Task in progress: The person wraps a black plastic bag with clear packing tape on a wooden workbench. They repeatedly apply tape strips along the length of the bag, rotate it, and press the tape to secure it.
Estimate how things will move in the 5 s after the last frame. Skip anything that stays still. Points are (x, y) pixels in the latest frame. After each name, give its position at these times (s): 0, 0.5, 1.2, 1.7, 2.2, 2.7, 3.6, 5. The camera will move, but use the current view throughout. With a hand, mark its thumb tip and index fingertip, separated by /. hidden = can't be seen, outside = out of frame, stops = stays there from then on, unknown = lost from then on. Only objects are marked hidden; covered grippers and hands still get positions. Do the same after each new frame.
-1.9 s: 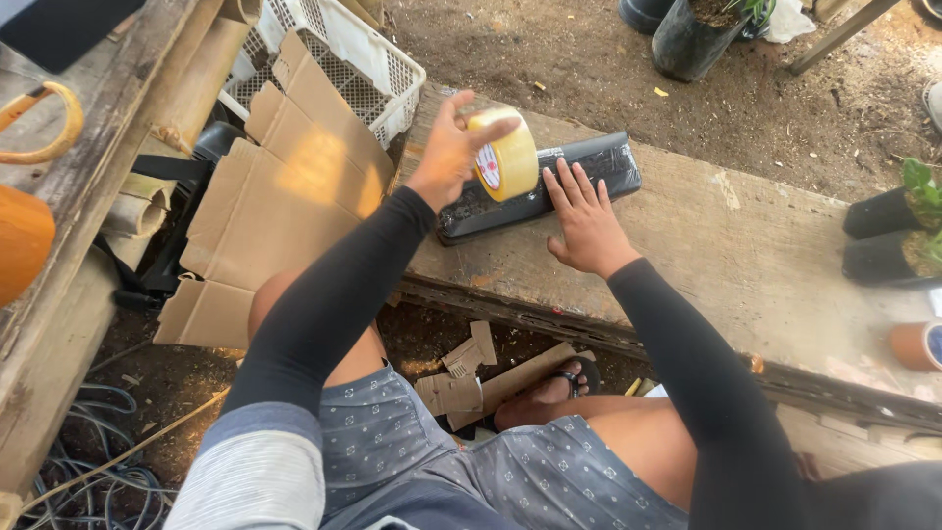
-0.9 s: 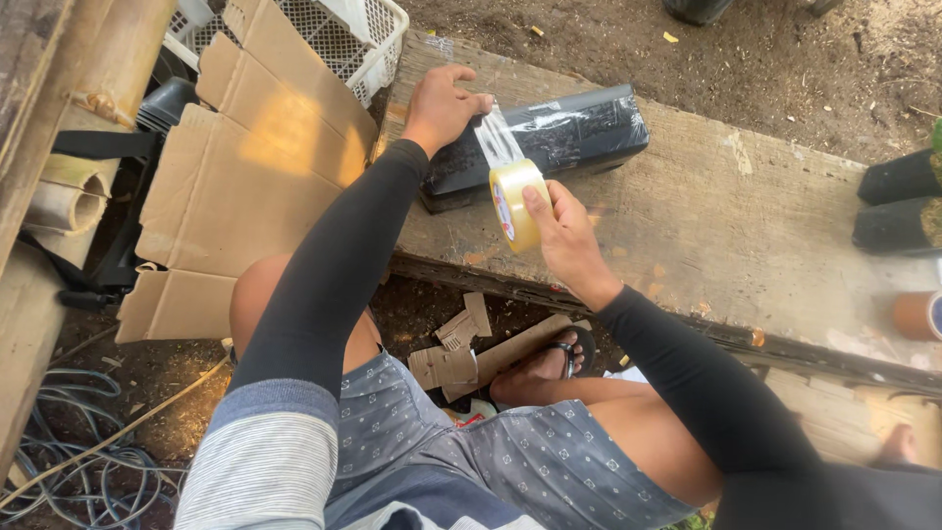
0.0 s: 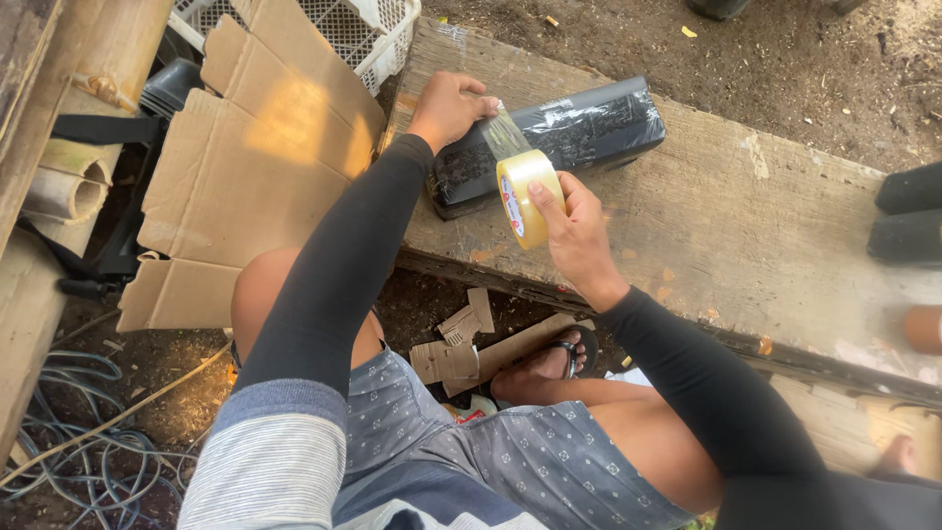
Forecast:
clear packing tape roll: (530, 199) (527, 203) (523, 217) (514, 231) (487, 87) (498, 120) (537, 198) (520, 234)
long black plastic-wrapped package: (548, 146) (546, 145) (547, 147) (546, 145) (523, 101) (526, 97) (555, 172) (546, 156)
left hand: (496, 102)/(484, 87) (476, 122)/(501, 81) (474, 209)/(501, 110) (469, 213)/(493, 110) (459, 123)/(444, 56) (457, 162)/(437, 68) (478, 186)/(486, 118) (462, 219)/(487, 121)
right hand: (535, 184)/(525, 185) (534, 192)/(526, 194) (528, 207)/(519, 212) (518, 223)/(513, 226) (516, 91)/(498, 101) (534, 120)/(528, 142) (556, 181)/(544, 185) (537, 230)/(534, 246)

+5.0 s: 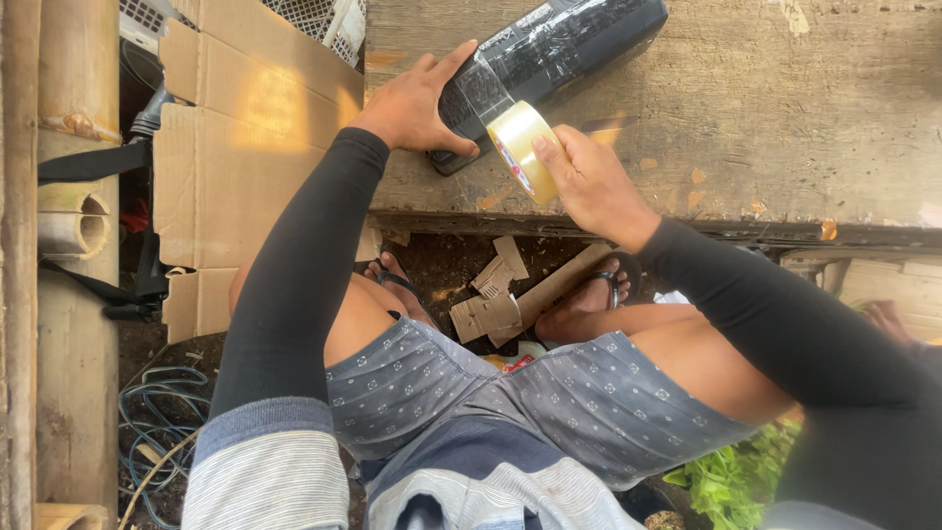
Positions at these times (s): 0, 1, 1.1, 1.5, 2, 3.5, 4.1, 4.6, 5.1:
clear packing tape roll: (525, 152) outside outside (448, 50) (466, 97) (517, 147) (520, 146) (465, 125) (391, 91)
long black plastic-wrapped package: (545, 65) outside outside outside outside (486, 20) (490, 6) stops
small cutter blade: (603, 125) (603, 125) (603, 125) (603, 125) (603, 125) (603, 125) (596, 125) (590, 125) (489, 17)
left hand: (468, 154)/(470, 40) (447, 59)/outside (450, 65)/outside (426, 85)/outside (422, 37)/outside (452, 120)/(496, 58) (518, 129)/(475, 85) (492, 122)/(462, 94) (443, 99)/(399, 56)
right hand: (542, 142)/(545, 162) outside outside (489, 3)/(497, 47) (496, 59)/(509, 92) (522, 135)/(528, 134) (551, 101)/(526, 127) (596, 129)/(593, 120) (468, 7)/(453, 5)

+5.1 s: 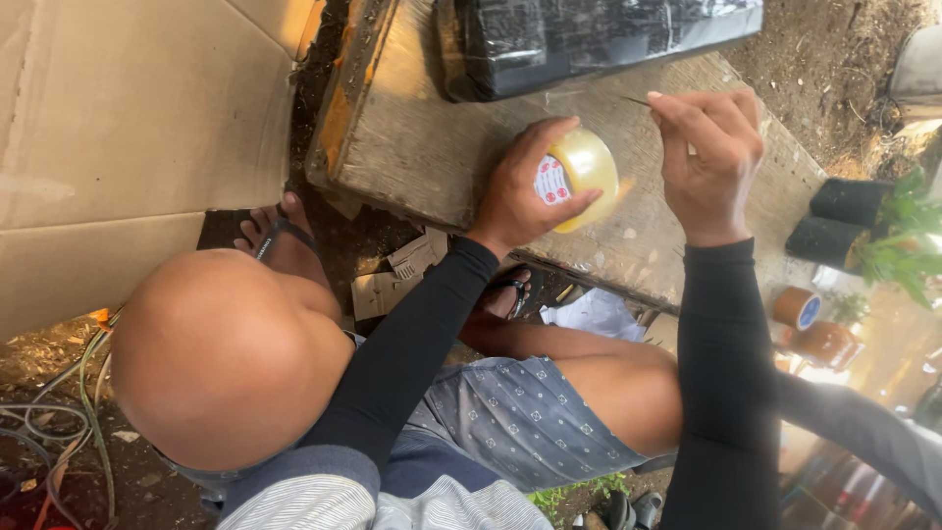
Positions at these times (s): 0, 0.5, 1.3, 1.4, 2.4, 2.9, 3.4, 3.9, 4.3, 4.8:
clear packing tape roll: (574, 180) (582, 169) (508, 358) (499, 390) (724, 317) (690, 322) stops
long black plastic-wrapped package: (601, 35) (601, 35) (635, 59) (657, 98) (664, 98) (608, 219) (565, 261) (482, 246) (557, 281) (446, 176)
small cutter blade: (637, 102) (594, 174) (594, 174) (594, 174) (594, 174) (581, 208) (672, 292) stops
left hand: (595, 193)/(572, 120) (602, 182)/(578, 112) (550, 351)/(516, 308) (544, 381)/(529, 314) (618, 145)/outside (547, 244)/(690, 57) (509, 291)/(633, 188) (537, 295)/(621, 184) (494, 326)/(557, 162) (322, 4)/(275, 14)
right hand: (661, 119)/(655, 112) (632, 109)/(646, 87) (559, 139)/outside (590, 156)/(646, 45) (680, 296)/(746, 248) (600, 245)/(593, 192) (708, 249)/(703, 255) (559, 276)/(635, 193) (598, 294)/(700, 246) (578, 270)/(655, 201)

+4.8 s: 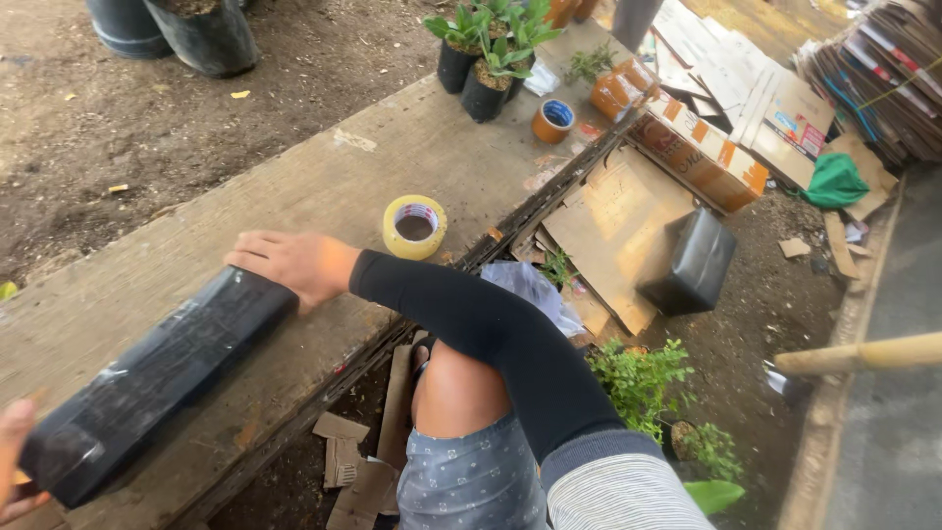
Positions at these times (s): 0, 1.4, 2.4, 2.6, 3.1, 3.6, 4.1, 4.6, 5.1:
clear packing tape roll: (415, 228) (415, 228) (415, 228) (415, 228) (415, 228) (406, 239) (366, 218) (225, 230) (220, 228)
long black plastic-wrapped package: (159, 383) (181, 384) (142, 329) (177, 362) (154, 414) (164, 406) (78, 435) (64, 456) (64, 456)
left hand: (30, 413)/(43, 440) (31, 417)/(56, 436) outside outside (104, 407)/(9, 400) (192, 364)/(153, 298) (147, 343)/(89, 298) (164, 326)/(117, 265) (135, 318)/(91, 275)
right hand: (291, 309)/(224, 253) (267, 248)/(304, 236) (239, 226)/(247, 197) (232, 256)/(245, 220) (218, 266)/(212, 276) (400, 208)/(388, 213) (365, 266)/(352, 219) (241, 294)/(189, 276) (230, 291)/(178, 267)

